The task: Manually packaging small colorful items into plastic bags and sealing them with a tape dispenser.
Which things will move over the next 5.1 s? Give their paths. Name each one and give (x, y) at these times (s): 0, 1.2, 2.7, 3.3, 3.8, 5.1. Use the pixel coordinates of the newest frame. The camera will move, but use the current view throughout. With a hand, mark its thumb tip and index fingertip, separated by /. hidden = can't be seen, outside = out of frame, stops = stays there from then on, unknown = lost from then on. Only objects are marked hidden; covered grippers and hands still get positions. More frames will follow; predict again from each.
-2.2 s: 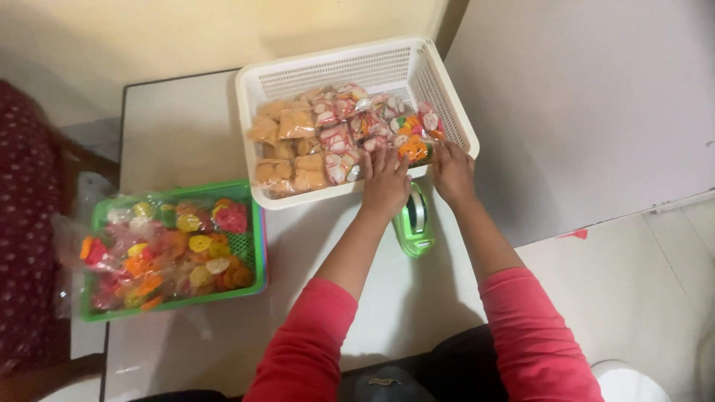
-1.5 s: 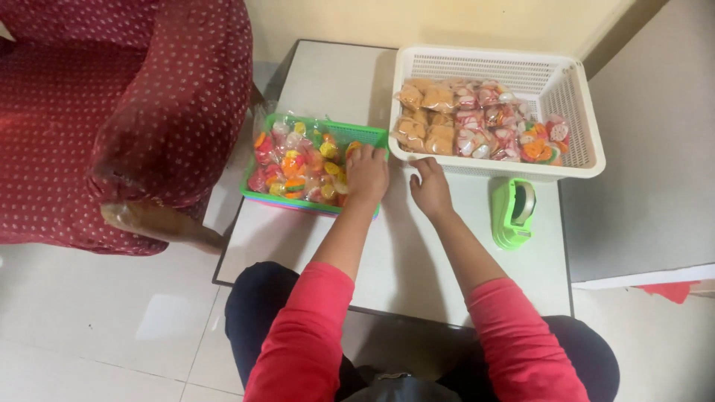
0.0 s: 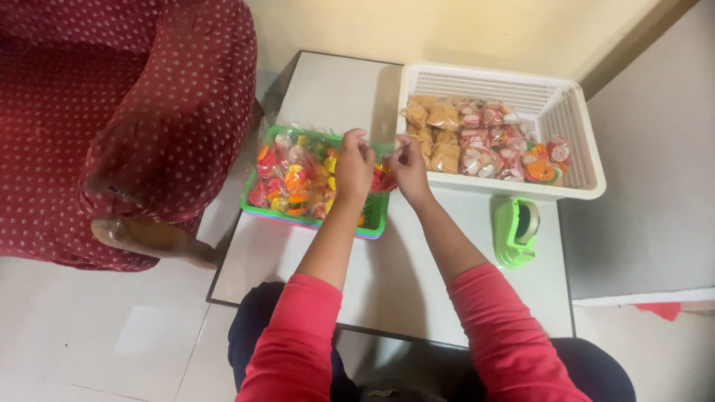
clear bag of red, yellow and orange pieces: (380, 176) (425, 244) (426, 257) stops
left hand: (368, 152)/(362, 136) (419, 228)/(417, 225) (426, 239)/(420, 238) (420, 231)/(413, 231) (426, 235)/(421, 234) (423, 240)/(419, 233)
right hand: (388, 155)/(398, 138) (439, 228)/(440, 221) (446, 231)/(443, 233) (435, 239)/(433, 242) stops

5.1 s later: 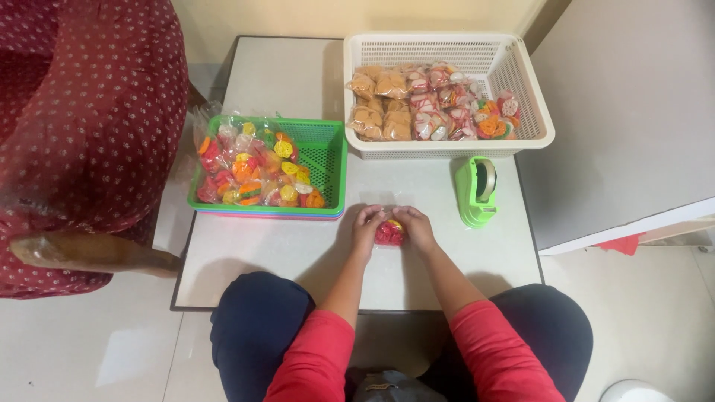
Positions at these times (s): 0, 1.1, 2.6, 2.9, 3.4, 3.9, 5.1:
left hand: (383, 212)/(380, 206) (395, 223)/(389, 215) (393, 215)/(386, 214) (393, 212)/(385, 207) (386, 206)/(382, 204) (390, 203)/(387, 200) (389, 217)/(389, 210)

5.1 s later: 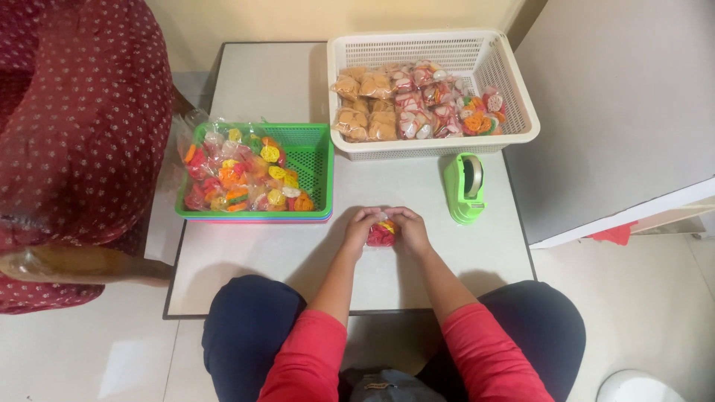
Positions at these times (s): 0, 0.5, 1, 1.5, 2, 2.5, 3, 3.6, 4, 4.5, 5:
clear bag of red, yellow and orange pieces: (382, 231) (383, 230) (384, 229) (381, 225) (382, 220) (381, 218) (382, 219) (383, 220) (383, 220) (383, 211) (382, 210)
strip of clear tape: hidden hidden hidden hidden hidden hidden hidden (475, 200) (477, 207) (411, 199) (386, 203)
left hand: (381, 216)/(381, 210) (378, 214)/(379, 207) (383, 219)/(380, 214) (378, 216)/(379, 211) (381, 203)/(379, 209) (382, 208)/(373, 207) (381, 209)/(373, 208) (381, 211)/(375, 209) (382, 210)/(372, 209) (382, 202)/(373, 200) (381, 202)/(372, 201)
right hand: (388, 215)/(385, 208) (383, 217)/(386, 205) (385, 215)/(386, 208) (383, 222)/(382, 213) (388, 213)/(388, 208) (386, 214)/(385, 209) (477, 198)/(487, 198) (473, 194)/(493, 203) (473, 211)/(489, 219) (415, 201)/(413, 199) (388, 210)/(407, 188)

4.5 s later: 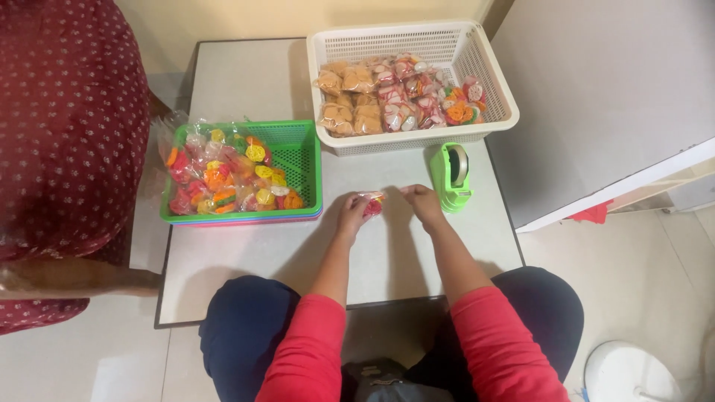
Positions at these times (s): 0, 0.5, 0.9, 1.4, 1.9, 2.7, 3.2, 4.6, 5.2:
strip of clear tape: (399, 191) (375, 196) hidden hidden hidden hidden hidden hidden hidden
left hand: (370, 195)/(361, 194) (370, 195)/(360, 195) (369, 196)/(361, 195) (371, 198)/(360, 196) (360, 195)/(370, 194) (381, 209)/(368, 207) stops
right hand: (403, 193)/(401, 190) (376, 203)/(394, 180) (374, 200)/(391, 194) (374, 196)/(393, 192) (367, 205)/(384, 195) (378, 202)/(374, 199) (395, 205)/(392, 201) (376, 206)/(377, 201) (379, 202)/(382, 200)

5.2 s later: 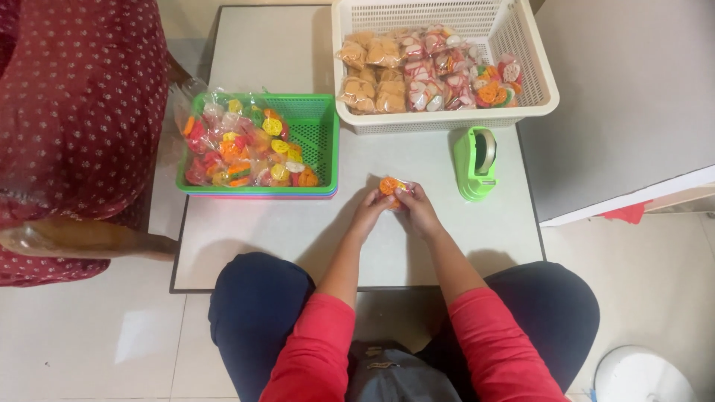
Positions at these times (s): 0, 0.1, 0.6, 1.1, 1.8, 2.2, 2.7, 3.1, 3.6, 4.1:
clear bag of red, yellow and orange pieces: (394, 191) (394, 191) (391, 190) (392, 193) (408, 164) (484, 83) (502, 60) (502, 66) (501, 65) (486, 69)
left hand: (400, 194)/(383, 187) (399, 194)/(384, 188) (394, 191)/(382, 187) (389, 184)/(373, 178) (404, 167)/(388, 158) (484, 87)/(466, 67) (490, 67)/(499, 46) (488, 78)/(485, 59) (499, 80)/(495, 63) (480, 135)/(478, 106)
right hand: (397, 186)/(400, 184) (394, 187)/(400, 183) (394, 188)/(395, 181) (392, 195)/(398, 179) (419, 165)/(436, 150) (499, 85)/(505, 73) (512, 64)/(510, 44) (522, 64)/(526, 45) (517, 73)/(525, 57) (511, 101)/(522, 89)

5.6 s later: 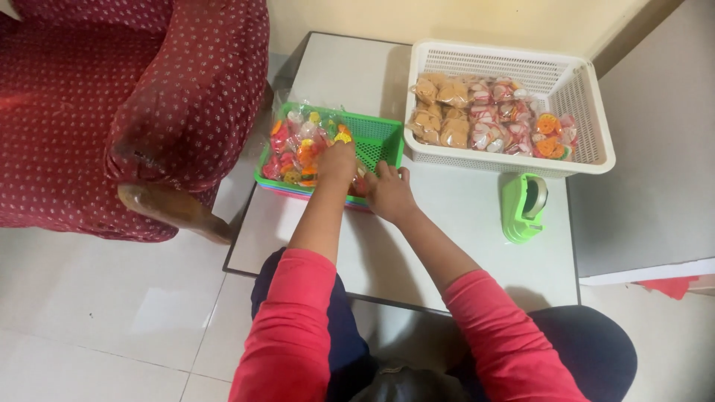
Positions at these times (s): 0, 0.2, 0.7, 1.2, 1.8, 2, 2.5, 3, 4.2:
clear bag of orange, red and white pieces: (360, 184) (372, 175) (434, 172) (436, 215) (434, 209) (435, 208) (431, 207) (437, 211) (439, 210)
left hand: (347, 155)/(350, 154) (370, 148)/(369, 147) (426, 140)/(423, 138) (435, 189)/(434, 189) (436, 183)/(428, 184) (429, 204)/(427, 177) (429, 223)/(419, 209) (438, 225)/(426, 205) (436, 194)/(435, 192)
right hand: (370, 195)/(372, 185) (385, 185)/(385, 177) (442, 173)/(448, 163) (451, 216)/(451, 214) (451, 204)/(450, 202) (452, 202)/(451, 200) (456, 199)/(454, 198) (446, 202)/(453, 193) (459, 197)/(457, 195)

